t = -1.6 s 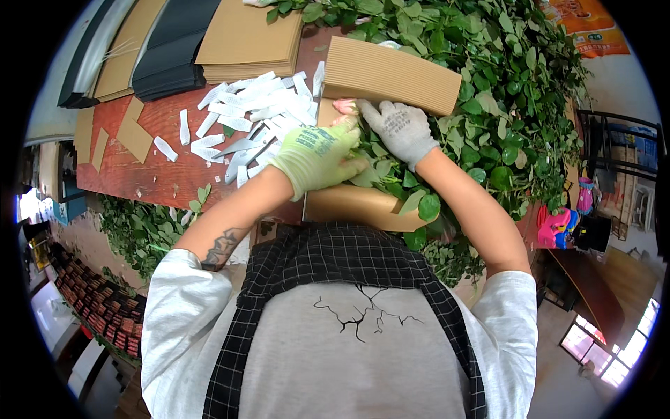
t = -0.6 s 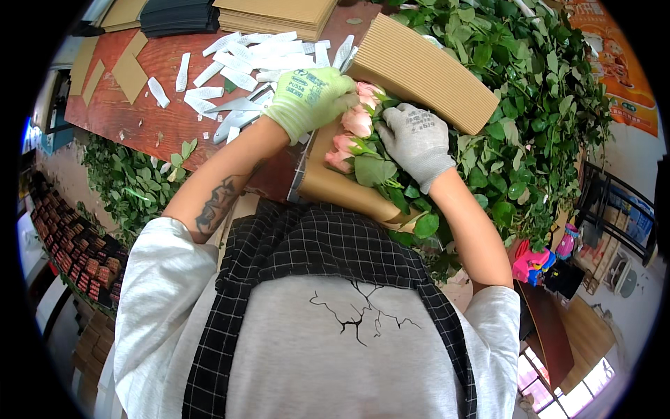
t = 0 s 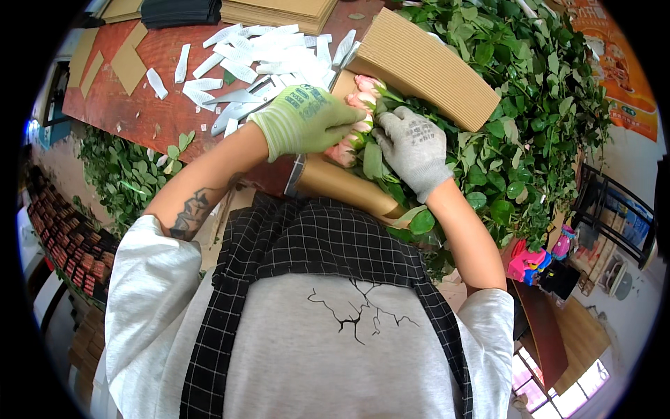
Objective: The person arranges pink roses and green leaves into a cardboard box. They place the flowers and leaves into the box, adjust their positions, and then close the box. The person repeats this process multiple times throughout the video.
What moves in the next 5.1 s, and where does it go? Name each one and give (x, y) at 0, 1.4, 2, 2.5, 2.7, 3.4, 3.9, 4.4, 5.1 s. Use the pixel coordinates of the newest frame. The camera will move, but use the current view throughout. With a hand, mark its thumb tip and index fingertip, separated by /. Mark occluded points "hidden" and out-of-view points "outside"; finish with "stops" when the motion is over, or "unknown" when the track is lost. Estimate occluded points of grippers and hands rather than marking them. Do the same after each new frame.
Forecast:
bunch of pink roses with leaves: (366, 126) (366, 122) (364, 119) (369, 118) (370, 117) (379, 117) (381, 120) (380, 126) (376, 129)
left hand: (351, 129)/(357, 119) (335, 193)/(320, 177) (344, 189)/(339, 165) (365, 181)/(346, 153) (356, 178)/(352, 146) (374, 156)/(365, 128) (371, 154)/(356, 133) (376, 147)/(381, 119) (172, 89)/(166, 80)
right hand: (381, 134)/(383, 129) (368, 166)/(371, 161) (382, 142)/(386, 135) (380, 120)/(392, 117) (383, 122)/(396, 119) (394, 108)/(403, 106) (404, 109)/(403, 107) (400, 132)/(399, 119) (449, 245)/(451, 228)

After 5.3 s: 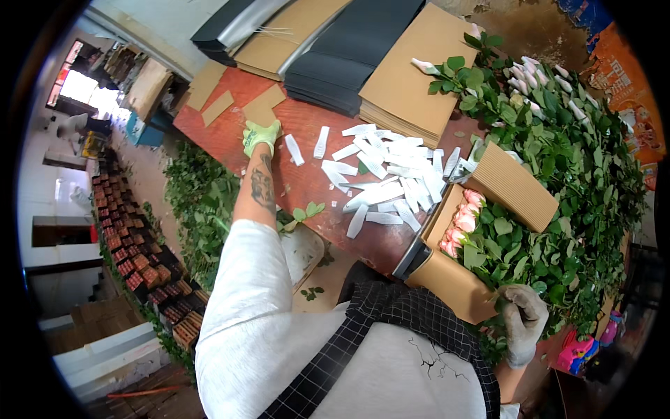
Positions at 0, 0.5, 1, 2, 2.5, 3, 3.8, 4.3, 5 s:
large corrugated cardboard wrapper: (482, 236) (478, 240) (474, 249) (480, 236) (475, 235) (476, 235) (472, 233) (465, 235) (464, 228)
grey metal stapler: (368, 195) (368, 195) (368, 195) (368, 195) (368, 195) (369, 188) (371, 178) (437, 147) (441, 138)
left hand: (280, 122)/(246, 122) (402, 263)/(401, 256) (426, 217)/(413, 236) (274, 125)/(253, 124) (451, 203)/(442, 199) (397, 205)/(393, 180) (365, 176)/(391, 165) (432, 155)/(423, 116) (441, 140)/(434, 110)
right hand: (507, 312)/(509, 297) (501, 315)/(503, 302) (497, 290)/(505, 280) (464, 246)/(467, 209) (462, 244)/(468, 210) (460, 244)/(466, 208) (454, 241)/(462, 206) stops

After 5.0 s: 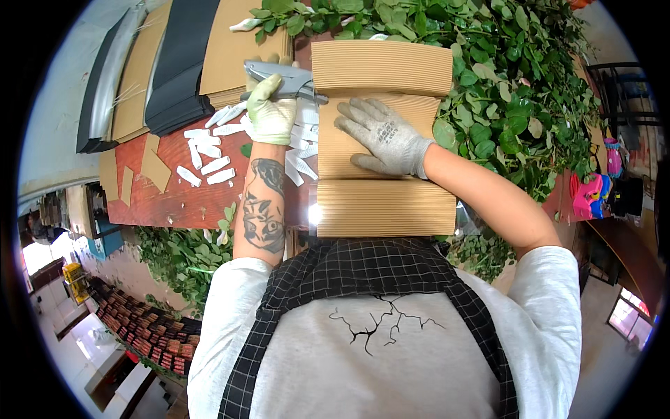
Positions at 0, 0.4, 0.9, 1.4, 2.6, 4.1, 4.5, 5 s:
large corrugated cardboard wrapper: (379, 138) (371, 133) (376, 120) (371, 129) (380, 129) stops
grey metal stapler: (281, 80) (262, 171) stops
small cardboard strip: (156, 170) (156, 170) (149, 173) (138, 162) (356, 136) stops
leafy rose in white net sleeve: (270, 21) (270, 21) (270, 21) (270, 21) (270, 21) (275, 28) (258, 24) (330, 30)
left hand: (279, 82)/(258, 61) (264, 177)/(264, 143) (168, 164)/(150, 170) (143, 172)/(138, 166) (352, 205)/(354, 168) (276, 29)/(281, 18) (283, 15)/(297, 7) (366, 36)/(376, 31)
right hand: (357, 157)/(342, 119) (378, 199)/(366, 180) (390, 185)/(369, 176) (381, 205)/(364, 175) (374, 145)/(388, 153) outside outside (461, 5)/outside

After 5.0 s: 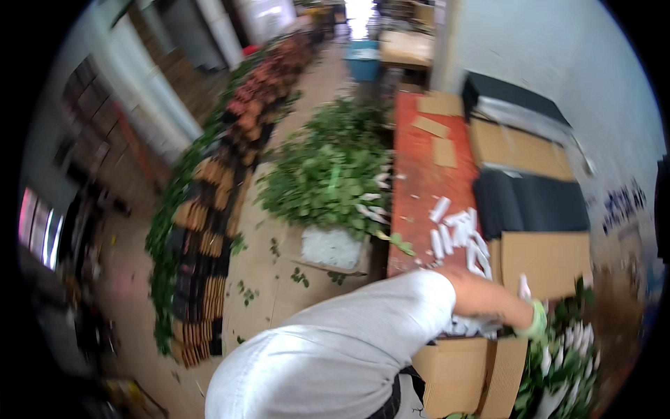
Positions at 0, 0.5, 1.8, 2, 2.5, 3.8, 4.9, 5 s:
bunch of roses in white net sleeves: hidden hidden (586, 395) (572, 374) (586, 403) (552, 341) (572, 383) (583, 369)
leafy rose in white net sleeve: (529, 306) (530, 286) (529, 237) (529, 237) (529, 237) (529, 237) (545, 362) (531, 367)
left hand: (525, 333)/(528, 337) (524, 311)/(529, 311) (513, 226)/(521, 220) (505, 228)/(517, 221) (503, 226)/(516, 220) (507, 232)/(520, 224) (563, 355)/(562, 358) (557, 355)/(552, 360)
right hand: (551, 385)/(565, 376) (563, 330)/(571, 319) (573, 412)/(587, 402) (563, 391)/(578, 387) unknown

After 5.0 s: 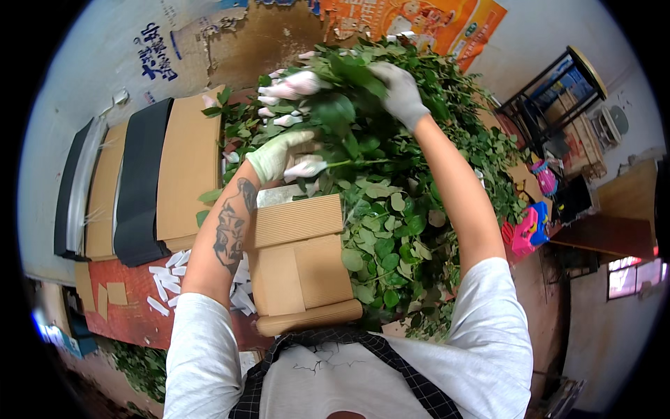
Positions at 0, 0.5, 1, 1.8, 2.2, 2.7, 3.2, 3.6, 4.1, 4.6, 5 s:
bunch of roses in white net sleeves: (340, 89) (310, 162) (329, 182) (320, 143) (317, 144) (546, 76) (298, 148) (325, 141) (543, 92) (494, 80) (367, 86)
leafy rose in white net sleeve: hidden hidden hidden hidden hidden hidden hidden hidden (275, 144) (239, 127) (238, 162)
left hand: (311, 135)/(322, 136) (321, 187)/(322, 190) (315, 202)/(317, 203) (296, 135)/(308, 140) (288, 111)/(302, 102) (282, 175)/(282, 161) (291, 166)/(288, 155) (298, 120)/(312, 127) (281, 155)/(280, 142) (227, 140)/(226, 132) (226, 151)/(233, 157)
right hand: (373, 83)/(366, 70) (342, 186)/(328, 168) (354, 178)/(338, 171) (353, 147)/(349, 115) (351, 154)/(341, 130) (546, 77)/(548, 64) (341, 154)/(320, 140) (353, 153)/(345, 127) (547, 90)/(562, 82) (493, 90)/(502, 66) (383, 101)/(368, 79)

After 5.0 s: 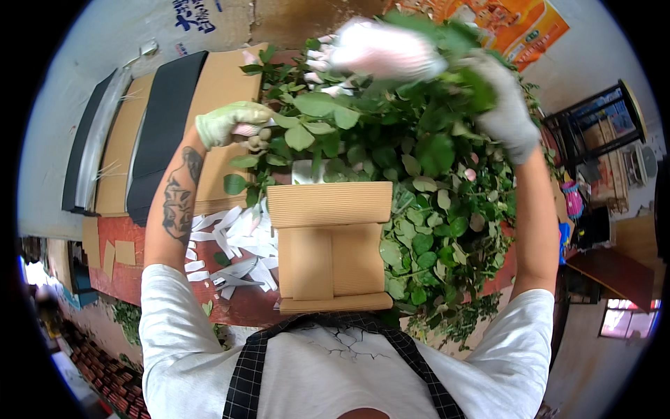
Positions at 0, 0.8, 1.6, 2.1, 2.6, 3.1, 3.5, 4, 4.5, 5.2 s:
bunch of roses in white net sleeves: (445, 73) (350, 66) (606, 61) (629, 153) (627, 174) (611, 142) (591, 131) (588, 141) (596, 141) (573, 128)
leafy rose in white net sleeve: (277, 128) (317, 129) hidden hidden hidden hidden hidden hidden hidden hidden
leafy rose in white net sleeve: hidden hidden (274, 73) (179, 93) (325, 112) hidden hidden hidden hidden hidden
leafy rose in white net sleeve: hidden hidden hidden hidden hidden (348, 68) (300, 123) hidden hidden hidden
leafy rose in white net sleeve: hidden hidden hidden hidden hidden hidden hidden (359, 56) (353, 98) hidden
left hand: (266, 114)/(272, 121) (315, 134)/(319, 114) (281, 67)/(292, 65) (157, 99)/(167, 88) (332, 101)/(329, 109) (353, 81)/(351, 71) (291, 128)/(298, 122) (358, 60)/(360, 54) (342, 93)/(356, 77) (365, 31)/(365, 30)
right hand: (458, 93)/(448, 66) (376, 70)/(362, 45) (602, 46)/(607, 37) (630, 152)/(641, 150) (629, 177)/(636, 170) (613, 149)/(619, 146) (597, 135)/(605, 128) (595, 147)/(602, 136) (599, 146)/(604, 138) (577, 139)/(580, 123)

